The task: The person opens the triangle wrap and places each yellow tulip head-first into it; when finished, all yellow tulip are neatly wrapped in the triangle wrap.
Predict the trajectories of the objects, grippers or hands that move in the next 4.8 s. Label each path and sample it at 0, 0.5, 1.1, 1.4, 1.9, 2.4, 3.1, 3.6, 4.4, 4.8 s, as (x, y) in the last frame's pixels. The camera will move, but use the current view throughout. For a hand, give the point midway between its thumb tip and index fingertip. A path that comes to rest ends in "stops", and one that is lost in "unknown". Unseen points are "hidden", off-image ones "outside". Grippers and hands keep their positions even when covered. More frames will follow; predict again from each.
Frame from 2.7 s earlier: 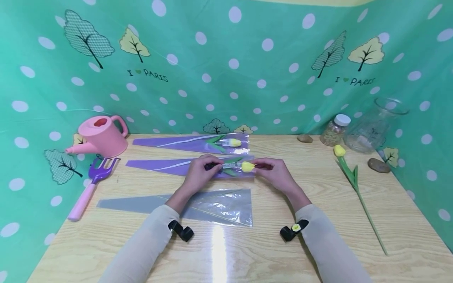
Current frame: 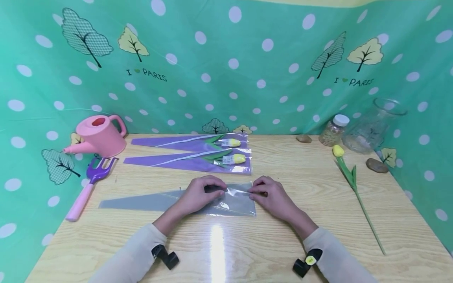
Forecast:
gray triangular flower wrap: (190, 201) (190, 198) (190, 198) (190, 196) (190, 190) (188, 188) stops
yellow tulip: (354, 188) (354, 188) (354, 188) (354, 188) (354, 188) (354, 188) (354, 188) (353, 190) (362, 171) (352, 167)
left hand: (222, 192) (223, 191) (224, 192) (224, 192) (219, 187) (216, 181) stops
right hand: (247, 196) (246, 197) (245, 196) (245, 192) (241, 183) (288, 169) (364, 193) (361, 197) (357, 182) (343, 175)

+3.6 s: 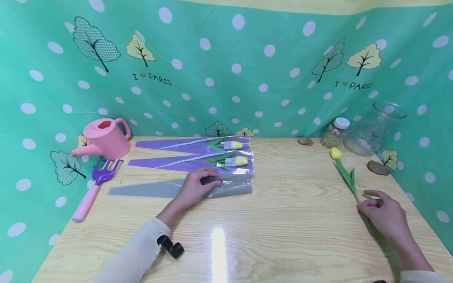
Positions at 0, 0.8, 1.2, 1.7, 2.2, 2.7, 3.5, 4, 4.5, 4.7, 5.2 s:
yellow tulip: (354, 191) (363, 171) (352, 168) (326, 170) (296, 174) (283, 176) (278, 182) (279, 182) (278, 182) (273, 179) (269, 177)
right hand: (363, 199) (358, 183) (344, 177) (312, 171) (283, 175) (268, 179) (297, 174) (301, 179) (302, 177) (297, 175) (292, 172)

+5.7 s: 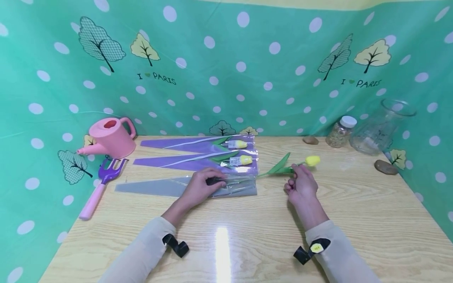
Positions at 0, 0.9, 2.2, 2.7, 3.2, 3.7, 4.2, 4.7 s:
yellow tulip: (269, 174) (260, 174) (242, 183) (241, 183) (242, 183) (240, 183) (228, 182) (214, 183)
right hand: (296, 164) (283, 167) (262, 178) (286, 167) (283, 183) (284, 180) (269, 179) (255, 182)

